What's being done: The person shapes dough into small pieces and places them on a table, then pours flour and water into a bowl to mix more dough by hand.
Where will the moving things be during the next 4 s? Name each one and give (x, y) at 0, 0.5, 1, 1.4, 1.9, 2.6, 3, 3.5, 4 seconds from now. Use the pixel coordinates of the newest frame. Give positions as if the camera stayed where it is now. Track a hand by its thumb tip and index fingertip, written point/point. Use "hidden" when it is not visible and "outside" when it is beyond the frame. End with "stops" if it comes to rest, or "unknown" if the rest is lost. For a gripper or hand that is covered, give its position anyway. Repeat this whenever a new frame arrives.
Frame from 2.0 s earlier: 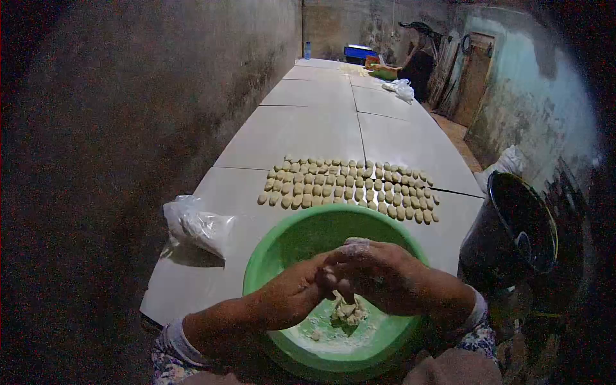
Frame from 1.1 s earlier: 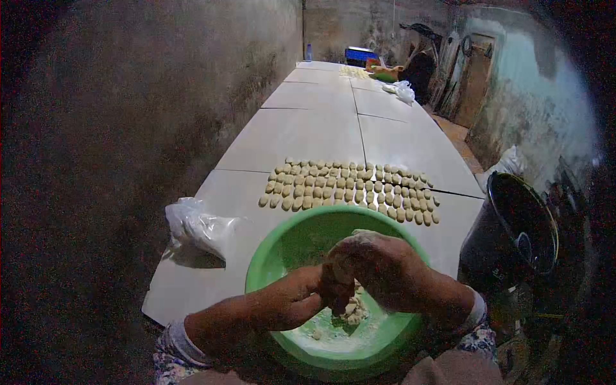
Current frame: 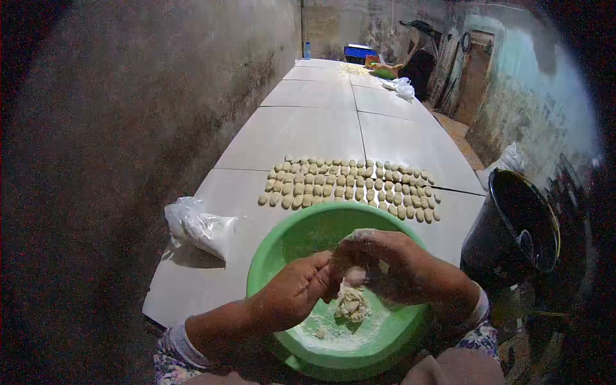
left hand: (337, 267)/(344, 273) (344, 275)/(349, 277) (343, 278)/(353, 294) (341, 274)/(347, 292) (309, 241)/(307, 282) (330, 256)/(331, 272) (325, 246)/(322, 275) (334, 259)/(337, 279) (329, 262)/(321, 278)
right hand: (347, 266)/(350, 270) (352, 275)/(347, 272) (354, 283)/(353, 272) (403, 234)/(413, 226) (393, 274)/(386, 264) (386, 272)/(388, 257) (385, 271)/(388, 257) (385, 270)/(383, 256) (355, 293)/(351, 281)

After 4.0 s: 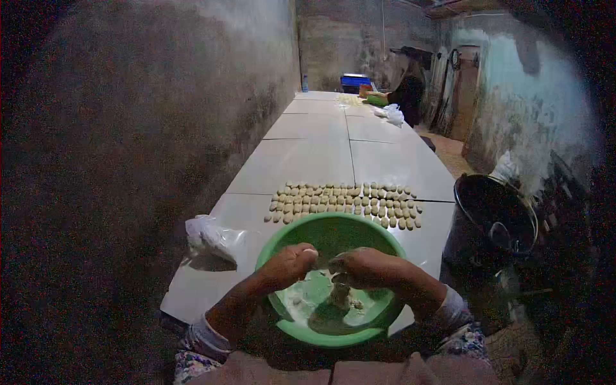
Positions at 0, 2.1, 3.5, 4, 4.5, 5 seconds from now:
rough lump of dough: (341, 295) (341, 295) (341, 295) (333, 304) (325, 274) (328, 273)
left hand: (315, 250)/(311, 265) (315, 299)/(319, 264) (290, 294)/(305, 276) (311, 282)/(319, 273) (332, 302)/(334, 266) (328, 281)/(328, 284)
right hand: (340, 279)/(337, 271) (354, 261)/(345, 233) (340, 313)/(340, 296) (330, 314)/(330, 309) (329, 282)/(324, 276) (329, 267)/(329, 272)

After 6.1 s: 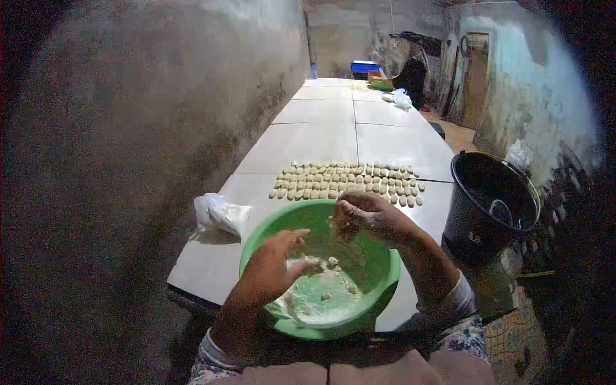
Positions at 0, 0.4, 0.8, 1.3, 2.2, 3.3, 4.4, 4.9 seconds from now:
rough lump of dough: (344, 225) (328, 242) (309, 266) (312, 271) stops
left hand: (307, 262)/(305, 234) (314, 255)/(318, 230) (309, 245)/(314, 251) (315, 281)/(315, 256) (275, 178)/(315, 183) (261, 185)/(284, 155) (265, 179)/(290, 165) (240, 185)/(297, 167)
right hand: (339, 207)/(337, 215) (333, 247)/(322, 228) (322, 247)/(317, 243) (324, 232)/(327, 235) (297, 232)/(288, 208) (261, 199)/(284, 146) (258, 187)/(282, 147) (272, 201)/(282, 158)

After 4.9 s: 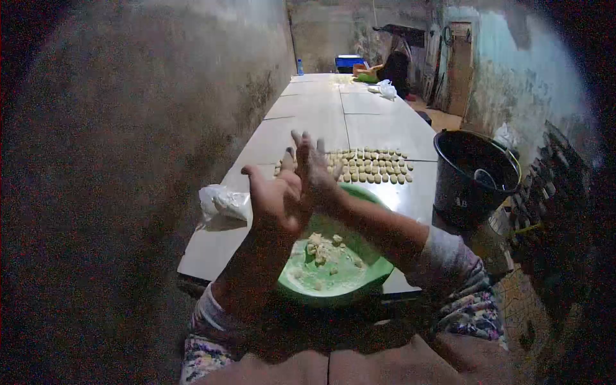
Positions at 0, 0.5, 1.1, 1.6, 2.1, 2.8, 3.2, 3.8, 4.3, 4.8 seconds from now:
small oval dough piece: hidden hidden (318, 215) (319, 170) (317, 168) (315, 167) (315, 167) (316, 172) (319, 171) (317, 166)
left hand: (256, 158)/(303, 143) (258, 169)/(297, 140) (296, 196)/(327, 182) (302, 147)/(329, 164) (309, 185)/(319, 184) (312, 163)/(316, 178) (312, 173)/(318, 173) (314, 165)/(319, 178) (317, 170)/(323, 174) (311, 162)/(320, 174)
right hand: (285, 169)/(291, 134) (275, 171)/(282, 130) (311, 137)/(302, 140) (333, 179)/(323, 175) (319, 183)/(315, 175) (322, 180)/(313, 164) (320, 160)/(320, 160) (317, 166)/(317, 173) (317, 165)/(317, 175) (319, 168)/(315, 161)

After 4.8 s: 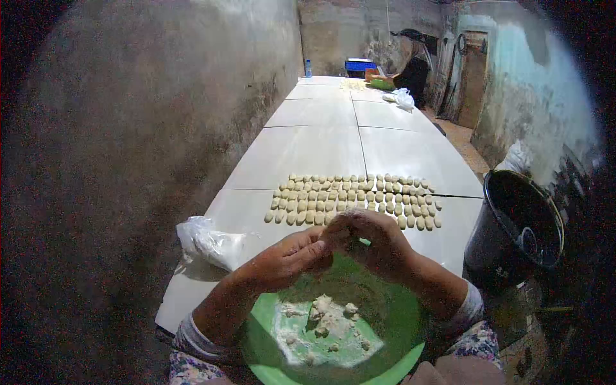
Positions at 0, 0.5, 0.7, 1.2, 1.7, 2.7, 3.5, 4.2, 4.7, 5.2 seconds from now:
small oval dough piece: (334, 237) (335, 236) (335, 236) (337, 245) (343, 237) (332, 235) (336, 232) (436, 192) stops
left hand: (326, 234)/(337, 247) (326, 239)/(336, 258) (326, 235)/(328, 259) (329, 243)/(333, 264) (328, 238)/(336, 257) (327, 235)/(335, 251) (331, 239)/(340, 240) (320, 225)/(322, 230) (323, 228)/(324, 235) (238, 195)/(247, 201)
right hand: (337, 240)/(332, 228) (334, 246)/(328, 231) (337, 238)/(332, 230) (337, 230)/(328, 245) (346, 213)/(339, 242) (339, 225)/(333, 238) (339, 237)/(337, 233) (439, 182)/(439, 181) (437, 189)/(439, 185) (437, 175)/(437, 163)

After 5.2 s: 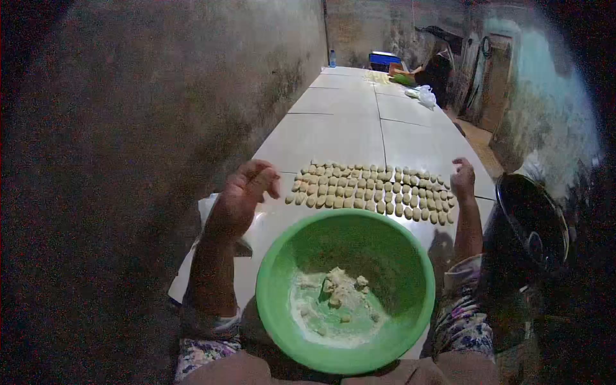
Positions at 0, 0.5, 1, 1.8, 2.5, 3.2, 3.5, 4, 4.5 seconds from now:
clear plastic bag of flour: (238, 220) (234, 221) (240, 225) (407, 210) (355, 243) (355, 250) (355, 255) stops
left hand: (271, 171)/(277, 178) (212, 204)/(212, 207) (228, 201)/(223, 199) (375, 185)/(388, 180) (372, 269)/(362, 215) (372, 273)/(373, 233) (369, 274)/(369, 236) (365, 269)/(369, 246) (359, 261)/(371, 239)
right hand: (452, 172)/(453, 161) (447, 260)/(452, 226) (477, 268)/(483, 236) (417, 246)/(403, 179) (372, 254)/(364, 233) (361, 258)/(352, 232) (361, 262)/(353, 232) (359, 264)/(346, 232) (362, 270)/(347, 240)

